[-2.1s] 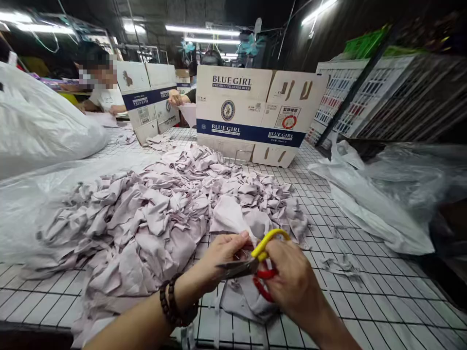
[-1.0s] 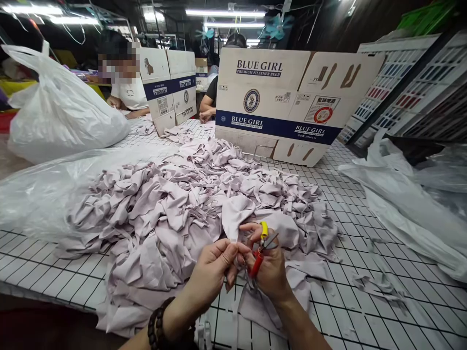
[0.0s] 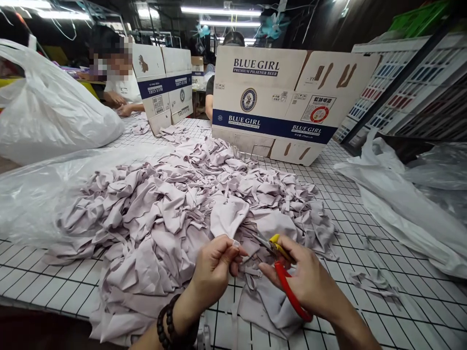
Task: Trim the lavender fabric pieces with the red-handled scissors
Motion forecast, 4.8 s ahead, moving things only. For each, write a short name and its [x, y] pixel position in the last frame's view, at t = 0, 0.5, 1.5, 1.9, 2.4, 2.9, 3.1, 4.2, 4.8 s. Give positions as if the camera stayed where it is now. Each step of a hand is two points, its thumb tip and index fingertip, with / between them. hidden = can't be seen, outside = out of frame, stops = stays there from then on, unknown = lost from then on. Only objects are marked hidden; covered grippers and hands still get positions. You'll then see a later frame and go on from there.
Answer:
red and yellow handled scissors: [278, 259] [271, 266] [271, 272] [291, 243] [231, 211] [237, 248] [264, 250] [257, 272] [295, 274]
lavender fabric piece with strap: [228, 218] [229, 224] [228, 225] [228, 225] [217, 220] [198, 244] [201, 283] [256, 232] [263, 237]
left hand: [239, 244]/[245, 258] [244, 255]/[245, 273] [244, 256]/[251, 271] [245, 255]/[251, 272] [197, 238]/[214, 253] [167, 196]/[178, 209] [132, 205]/[144, 224] [259, 252]/[257, 283] [264, 249]/[269, 266]
right hand: [260, 268]/[274, 262] [261, 274]/[271, 269] [265, 272]/[275, 280] [270, 251]/[285, 258] [220, 221]/[229, 212] [220, 268]/[230, 249] [238, 252]/[252, 246] [274, 268]/[271, 279] [282, 280]/[280, 255]

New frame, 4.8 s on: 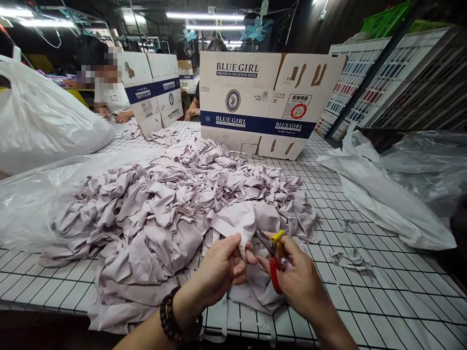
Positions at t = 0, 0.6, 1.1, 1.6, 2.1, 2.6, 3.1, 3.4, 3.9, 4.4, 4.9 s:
red and yellow handled scissors: [274, 253] [269, 232] [254, 243] [268, 254] [266, 254] [267, 257] [268, 260] [267, 260] [277, 260] [272, 247] [285, 219]
lavender fabric piece with strap: [244, 222] [237, 218] [237, 218] [228, 225] [225, 227] [226, 229] [225, 229] [225, 229] [227, 230] [233, 247] [171, 105]
left hand: [245, 231]/[251, 247] [249, 239]/[255, 247] [233, 232]/[245, 242] [238, 243]/[242, 256] [239, 246]/[240, 260] [241, 248]/[242, 262] [240, 249]/[243, 263] [240, 249]/[244, 265] [239, 246]/[248, 260] [243, 278]/[241, 240] [137, 72]/[161, 96]
right hand: [263, 259]/[262, 238] [248, 226]/[257, 226] [232, 243]/[237, 238] [261, 264]/[268, 254] [259, 261]/[266, 255] [261, 264]/[269, 260] [261, 268]/[271, 266] [258, 265]/[272, 268] [261, 261]/[286, 270] [238, 257]/[254, 256] [273, 218]/[283, 221]

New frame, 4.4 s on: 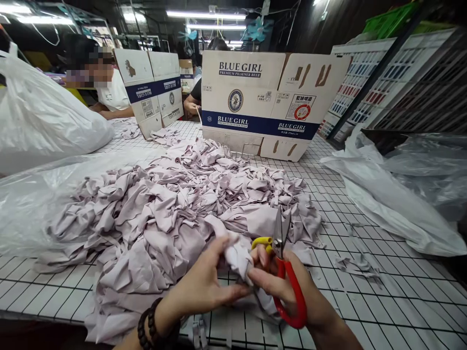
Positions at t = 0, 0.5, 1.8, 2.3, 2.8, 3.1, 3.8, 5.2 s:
red and yellow handled scissors: [280, 257] [289, 224] [328, 202] [293, 209] [304, 265] [320, 253] [302, 271] [298, 280]
lavender fabric piece with strap: [238, 255] [172, 105] hidden hidden hidden hidden hidden hidden
lavender fabric piece with strap: [259, 219] [256, 220] [278, 238] [275, 242] [268, 236] [277, 237] [268, 233] [276, 243]
left hand: [249, 289]/[246, 247] [137, 69]/[161, 95] [234, 245]/[264, 276] [258, 281]/[260, 293] [279, 254]/[289, 264] [276, 248]/[282, 259] [271, 252]/[274, 275] [271, 262]/[274, 278]
right hand: [245, 267]/[261, 266] [277, 222]/[287, 225] [304, 225]/[312, 212] [281, 226]/[282, 215] [280, 269]/[285, 254] [287, 243]/[302, 251] [291, 281]/[304, 274] [291, 290]/[311, 294]

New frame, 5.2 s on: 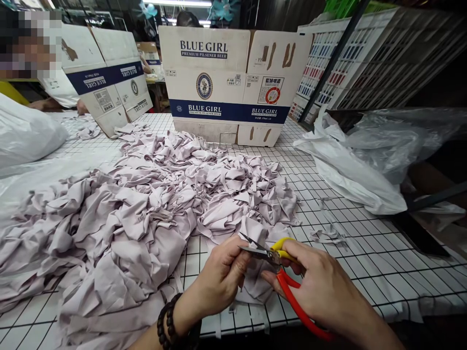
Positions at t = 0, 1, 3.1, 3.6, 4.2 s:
red and yellow handled scissors: [277, 262] [282, 268] hidden [265, 243] [315, 210]
lavender fabric piece with strap: [251, 233] [251, 235] [243, 215] [221, 235] [238, 231]
left hand: [249, 252]/[253, 267] [249, 253]/[260, 267] [188, 231]/[192, 235] [187, 202]/[191, 211] [183, 200]/[182, 207]

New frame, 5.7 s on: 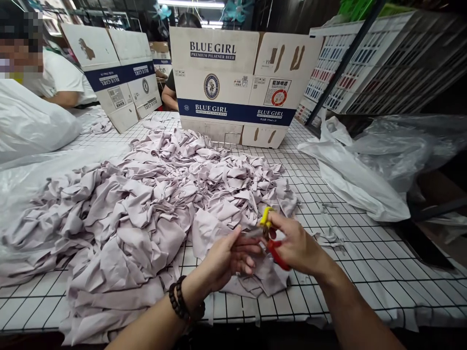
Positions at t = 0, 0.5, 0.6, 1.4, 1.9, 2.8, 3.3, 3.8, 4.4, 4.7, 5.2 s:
red and yellow handled scissors: [268, 236] [263, 276] [273, 245] [243, 232] [260, 243] [252, 255] [252, 259] [252, 260] [276, 243] [246, 253] [283, 211]
lavender fabric piece with strap: [217, 236] [213, 229] [222, 235] [216, 230] [208, 228] [206, 231] [206, 233] [206, 232] [206, 231] [204, 228] [149, 234]
left hand: [244, 229]/[257, 246] [224, 224]/[233, 227] [227, 232]/[235, 231] [218, 233]/[227, 245] [221, 238]/[234, 246] [225, 248]/[229, 262] [224, 249]/[234, 264] [223, 250]/[234, 264] [224, 247]/[233, 264] [219, 239]/[233, 246] [176, 177]/[174, 201]
right hand: [262, 235]/[264, 237] [251, 267]/[258, 272] [246, 250]/[258, 245] [225, 232]/[233, 229] [247, 256]/[258, 248] [243, 265]/[254, 259] [243, 270]/[261, 270] [245, 268]/[263, 271] [250, 264]/[263, 256] [233, 266]/[241, 255] [261, 214]/[274, 216]

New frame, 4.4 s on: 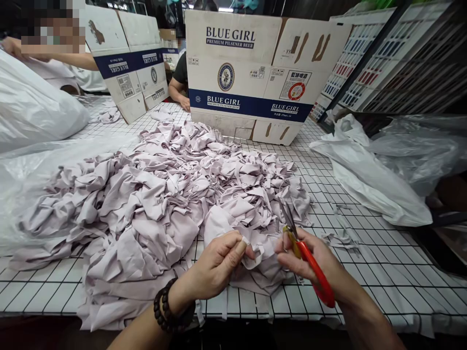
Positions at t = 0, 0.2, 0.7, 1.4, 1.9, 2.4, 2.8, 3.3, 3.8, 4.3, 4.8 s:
red and yellow handled scissors: [298, 243] [264, 251] [303, 210] [313, 187] [318, 225] [269, 288] [258, 241] [268, 237] [304, 269] [294, 274] [292, 276]
lavender fabric piece with strap: [225, 227] [222, 224] [170, 228] hidden hidden hidden hidden hidden hidden hidden hidden
lavender fabric piece with strap: hidden hidden [244, 212] [267, 206] [253, 212] [251, 220] [245, 220] [248, 222] [256, 224] [260, 221] [261, 222]
left hand: [246, 244]/[253, 262] [240, 236]/[253, 244] [198, 170]/[193, 195] [274, 209]/[277, 197] [246, 206]/[243, 212] [260, 253]/[258, 261] [260, 287]/[253, 269] [255, 275]/[263, 277] [255, 259]/[268, 272] [268, 258]/[270, 279] [266, 262]/[266, 284]
right hand: [270, 263]/[282, 255] [251, 263]/[258, 253] [279, 212]/[291, 215] [285, 197]/[292, 201] [285, 226]/[292, 225] [268, 283]/[267, 284] [247, 242]/[251, 235] [250, 238]/[256, 236] [284, 284]/[294, 277] [282, 289]/[296, 282] [280, 285]/[296, 282]

